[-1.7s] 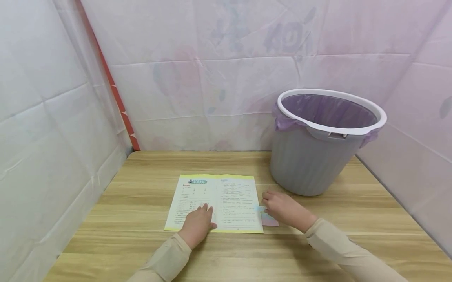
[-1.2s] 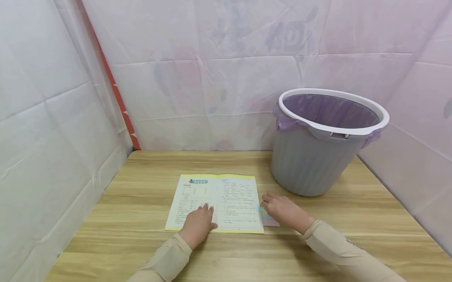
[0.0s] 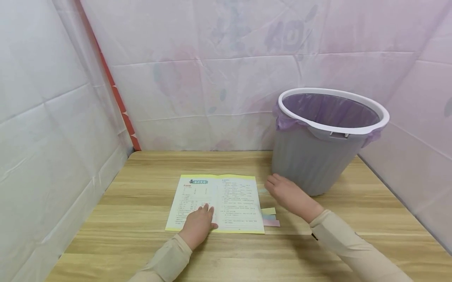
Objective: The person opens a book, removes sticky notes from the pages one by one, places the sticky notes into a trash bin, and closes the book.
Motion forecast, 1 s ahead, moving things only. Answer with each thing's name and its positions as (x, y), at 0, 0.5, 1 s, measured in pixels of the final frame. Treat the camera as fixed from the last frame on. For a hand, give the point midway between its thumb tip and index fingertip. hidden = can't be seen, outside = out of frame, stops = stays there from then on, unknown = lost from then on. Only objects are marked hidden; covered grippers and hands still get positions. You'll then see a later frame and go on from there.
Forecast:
light blue sticky strip: (266, 188) (299, 132) hidden
right hand: (280, 191) (318, 132) unknown

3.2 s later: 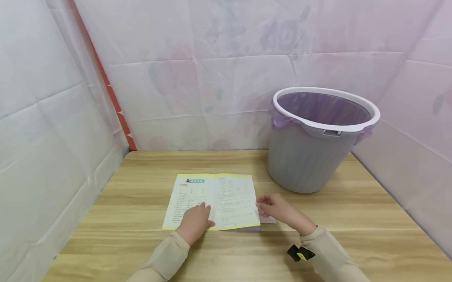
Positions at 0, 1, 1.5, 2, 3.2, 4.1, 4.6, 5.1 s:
green square sticky note: hidden hidden (234, 202) (234, 202) (230, 195) (237, 186) (241, 181) (266, 152)
left hand: (218, 221) (251, 218) (224, 220) (222, 229) stops
right hand: (263, 208) (247, 197) (255, 225) (254, 224) (243, 197) (250, 187) (255, 182) (286, 149)

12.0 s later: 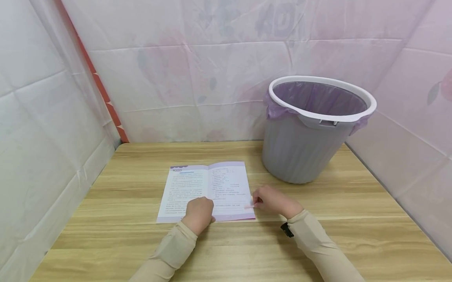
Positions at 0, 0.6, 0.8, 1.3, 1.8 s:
pink sticky strip: (251, 206) (258, 196) (260, 193) (293, 126) hidden
right hand: (264, 208) (268, 198) (269, 193) (308, 130) unknown

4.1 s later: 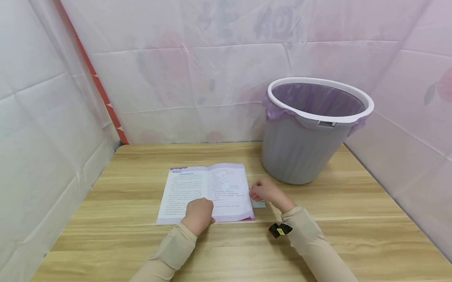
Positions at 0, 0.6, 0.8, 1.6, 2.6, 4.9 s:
light blue sticky strip: (258, 204) (258, 204) (258, 204) hidden (253, 204) (248, 203)
left hand: (216, 222) (247, 216) (262, 232) (224, 213) (220, 218) (218, 217)
right hand: (259, 193) (254, 191) (248, 187) (255, 219) (259, 200) (260, 204)

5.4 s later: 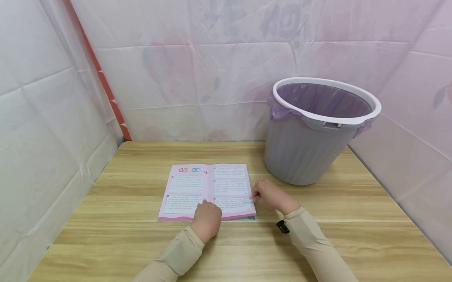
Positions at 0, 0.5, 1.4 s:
light blue sticky strip: (249, 201) (258, 182) (326, 109)
right hand: (262, 202) (264, 183) (350, 106)

